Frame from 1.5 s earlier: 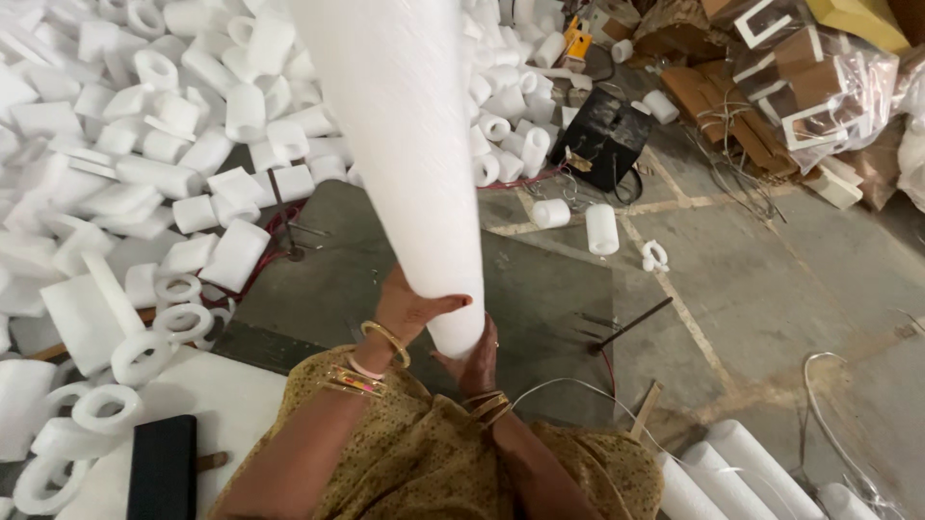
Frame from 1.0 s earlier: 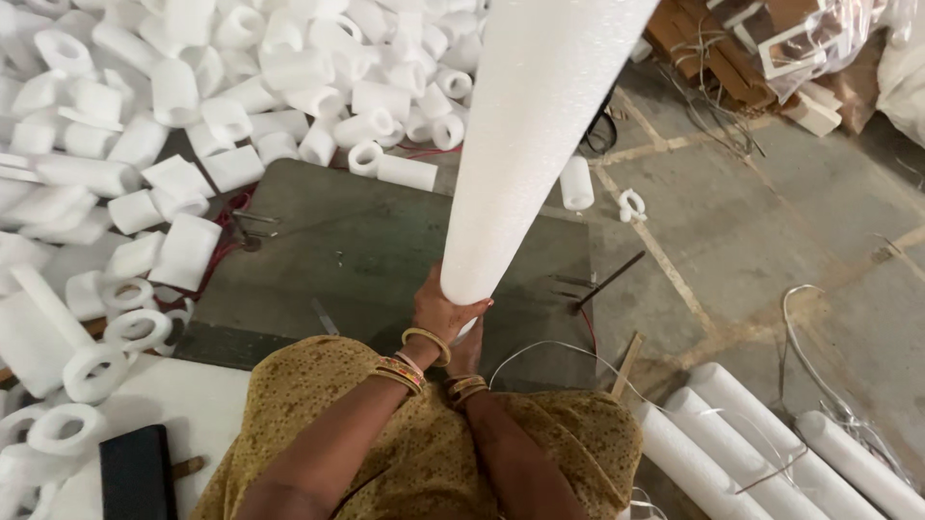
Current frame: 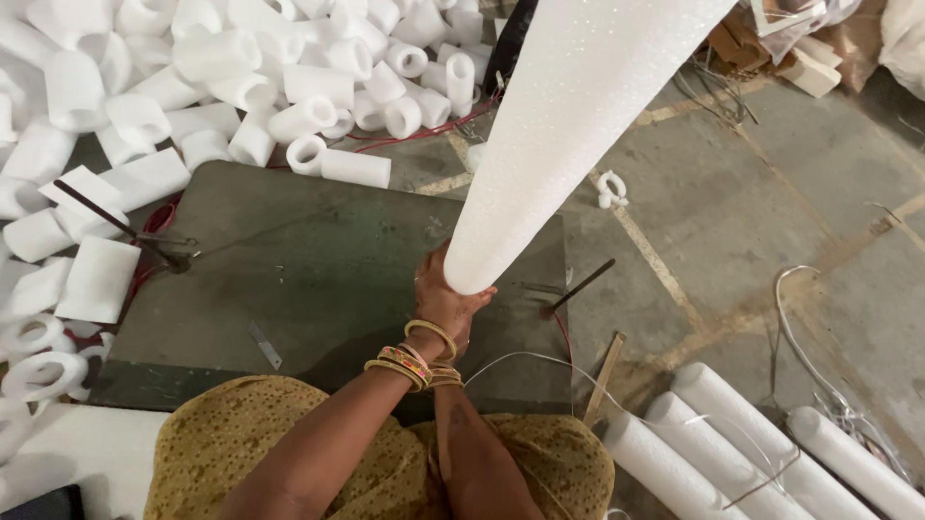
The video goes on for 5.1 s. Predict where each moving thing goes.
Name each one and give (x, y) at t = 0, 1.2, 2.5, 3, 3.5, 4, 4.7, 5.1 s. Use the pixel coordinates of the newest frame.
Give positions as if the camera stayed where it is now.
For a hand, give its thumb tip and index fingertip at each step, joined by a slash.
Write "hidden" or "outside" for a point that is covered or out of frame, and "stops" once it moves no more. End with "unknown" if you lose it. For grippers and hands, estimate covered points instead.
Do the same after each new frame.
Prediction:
long white foam tube: (556, 116) (502, 111) (553, 115) (546, 114) (511, 116) (490, 118) (482, 115) (445, 102)
left hand: (491, 290)/(456, 236) (475, 267)/(435, 226) (525, 251)/(489, 208) (516, 251)/(478, 207) (500, 242)/(466, 203) (492, 242)/(458, 204) (488, 235)/(453, 200) (466, 222)/(423, 183)
right hand: (431, 309)/(448, 294) (419, 301)/(438, 284) (436, 309)/(457, 293) (424, 307)/(447, 289) (419, 306)/(442, 287) (415, 306)/(436, 286) (412, 307)/(424, 281) (407, 327)/(419, 302)

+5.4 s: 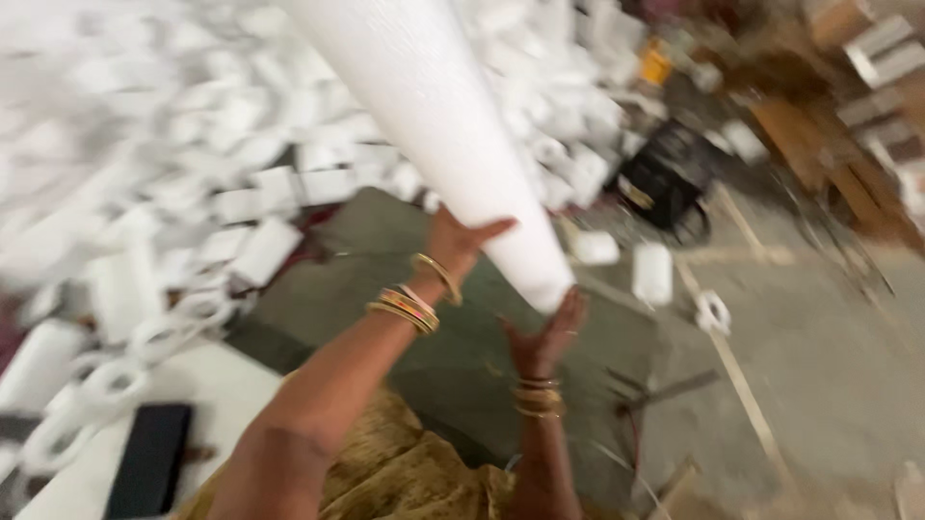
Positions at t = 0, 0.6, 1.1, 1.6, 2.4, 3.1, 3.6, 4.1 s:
long white foam tube: (434, 123) (17, 189) outside (336, 139) (616, 188) (641, 194) (622, 186) (577, 172)
left hand: (511, 227)/(490, 195) (360, 288)/(361, 278) (321, 328)/(317, 313) (401, 339)/(388, 285) (539, 344)/(531, 280) (583, 315)/(570, 258) (576, 297)/(560, 242) (551, 279)/(537, 232)
right hand: (502, 321)/(562, 296) (433, 297)/(466, 236) (412, 205)/(438, 126) (419, 383)/(438, 318) (493, 360)/(536, 346) (514, 342)/(542, 339) (510, 333)/(537, 323) (491, 327)/(519, 311)

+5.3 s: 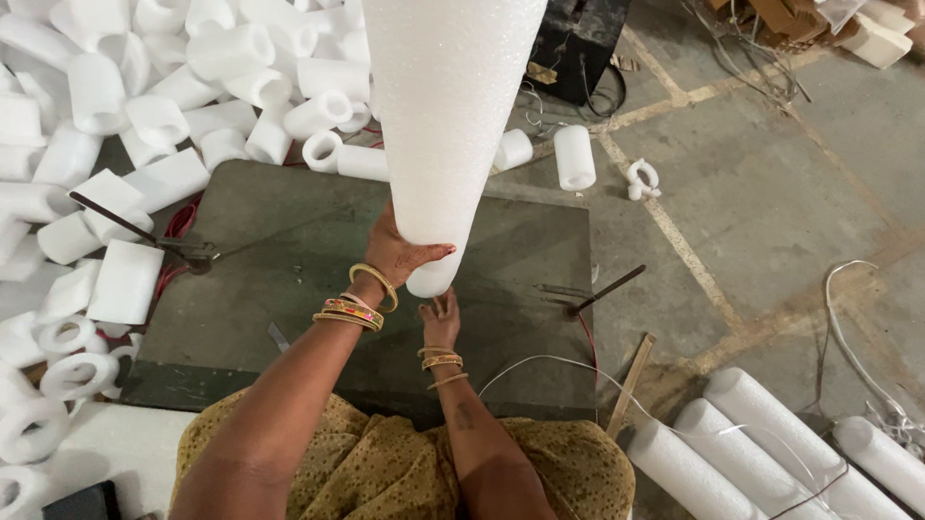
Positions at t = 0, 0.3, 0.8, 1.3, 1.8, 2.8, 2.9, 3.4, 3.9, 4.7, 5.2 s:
long white foam tube: (445, 123) (450, 125) (464, 128) (490, 125) (517, 126) (543, 127) (542, 128) (546, 129) (542, 127) (552, 116) (580, 14)
left hand: (453, 250)/(427, 196) (456, 251)/(426, 200) (466, 249)/(441, 199) (485, 246)/(458, 195) (502, 247)/(479, 196) (520, 250)/(490, 194) (521, 250)/(491, 192) (522, 250)/(493, 192) (522, 249)/(492, 194) (518, 250)/(490, 197) (516, 246)/(483, 192)
right hand: (422, 303)/(444, 281) (437, 302)/(438, 295) (443, 302)/(449, 291) (453, 298)/(463, 291) (460, 300)/(471, 292) (471, 300)/(484, 292) (470, 300)/(484, 291) (472, 302)/(486, 289) (460, 306)/(483, 294) (465, 298)/(471, 281) (435, 310)/(440, 292)

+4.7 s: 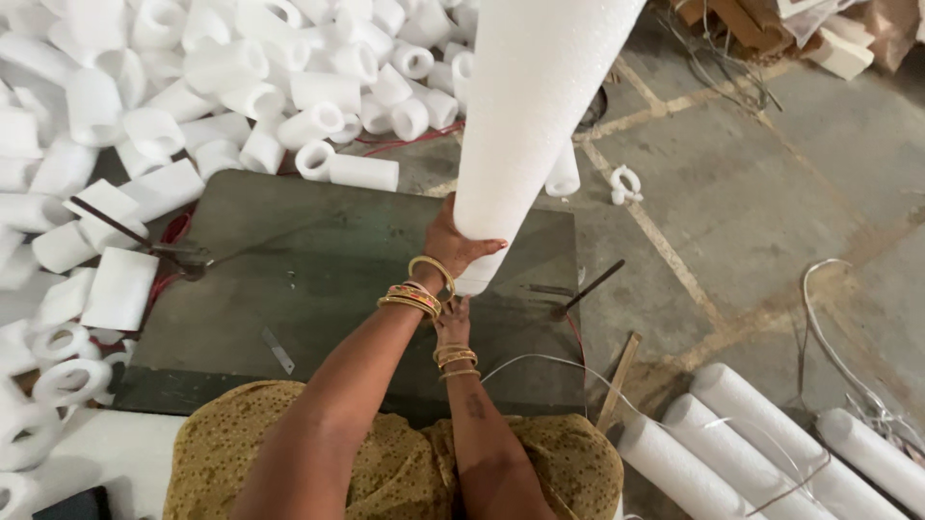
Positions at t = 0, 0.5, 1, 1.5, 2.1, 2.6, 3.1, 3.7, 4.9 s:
long white foam tube: (532, 116) (555, 19) outside (3, 363) outside outside outside outside (564, 144)
short white foam tube piece: hidden hidden hidden hidden (442, 379) (432, 393) (442, 452) hidden hidden
left hand: (504, 243)/(476, 194) (502, 240)/(469, 189) (337, 214)/(326, 184) (256, 363)/(262, 337) (245, 372)/(245, 336) (247, 369)/(249, 340) (184, 378)/(198, 374) (269, 379)/(265, 365) (466, 368)/(448, 270)
right hand: (454, 297)/(459, 281) (425, 309)/(430, 292) (455, 299)/(484, 271) (385, 389)/(380, 306) (401, 398)/(396, 325) (388, 412)/(384, 344) (371, 354)/(377, 276) (341, 413)/(315, 327) (423, 344)/(470, 327)

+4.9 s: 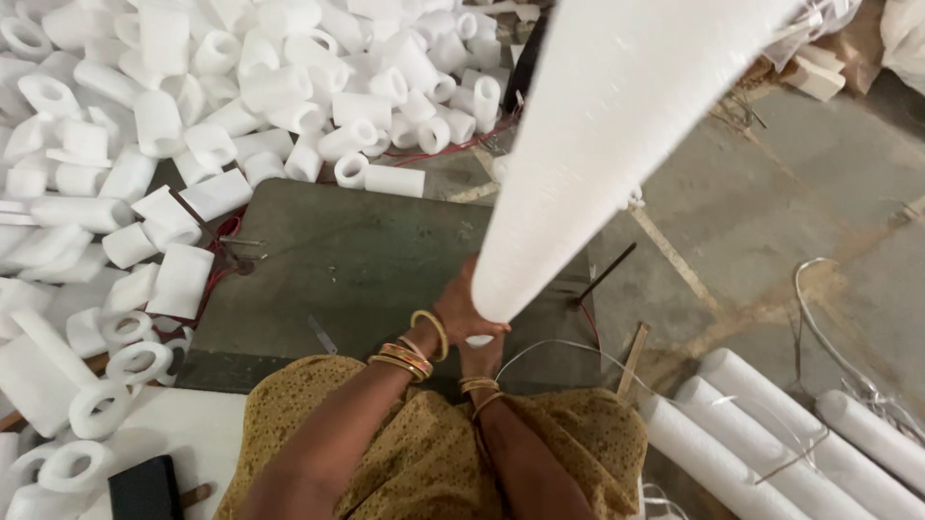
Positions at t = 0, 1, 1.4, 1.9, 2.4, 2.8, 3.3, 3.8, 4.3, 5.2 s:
long white foam tube: (585, 144) (667, 137) (655, 133) (556, 127) (512, 121) (504, 123) (493, 126) (488, 127) (498, 114) (492, 114)
left hand: (508, 334)/(489, 250) (543, 286)/(534, 207) (538, 276)/(530, 199) (522, 255)/(504, 182) (503, 244)/(478, 182) (499, 235)/(472, 169) (497, 230)/(467, 163) stops
right hand: (454, 331)/(496, 316) (472, 310)/(509, 300) (474, 306)/(508, 295) (460, 298)/(498, 287) (448, 291)/(482, 275) (446, 284)/(482, 271) (444, 281)/(480, 267) (445, 280)/(476, 266) (452, 286)/(473, 273) (449, 302)/(463, 285)

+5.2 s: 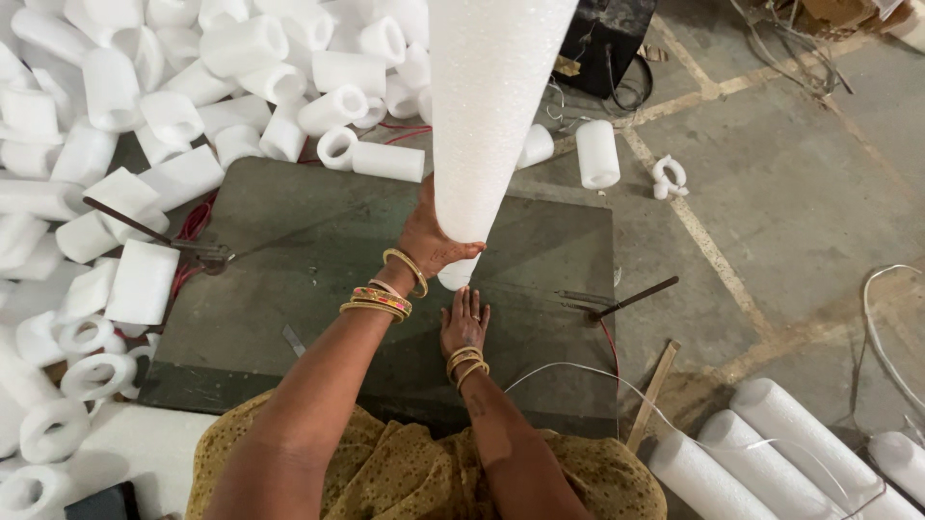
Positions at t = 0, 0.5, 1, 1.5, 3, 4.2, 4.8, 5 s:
long white foam tube: (486, 108) (471, 104) (482, 91) (429, 75) outside (17, 204) (391, 168) (493, 131)
left hand: (487, 252)/(448, 167) (483, 249)/(439, 163) (479, 248)/(435, 163) (464, 234)/(410, 162) (120, 396)/(153, 350) (312, 400)/(303, 341) (402, 365)/(374, 300) (430, 368)/(400, 304)
right hand: (445, 308)/(462, 288) (444, 307)/(464, 285) (440, 305)/(461, 279) (446, 328)/(464, 297) (399, 371)/(401, 337) (340, 409)/(353, 316) (389, 357)/(434, 311) (418, 350)/(443, 311)

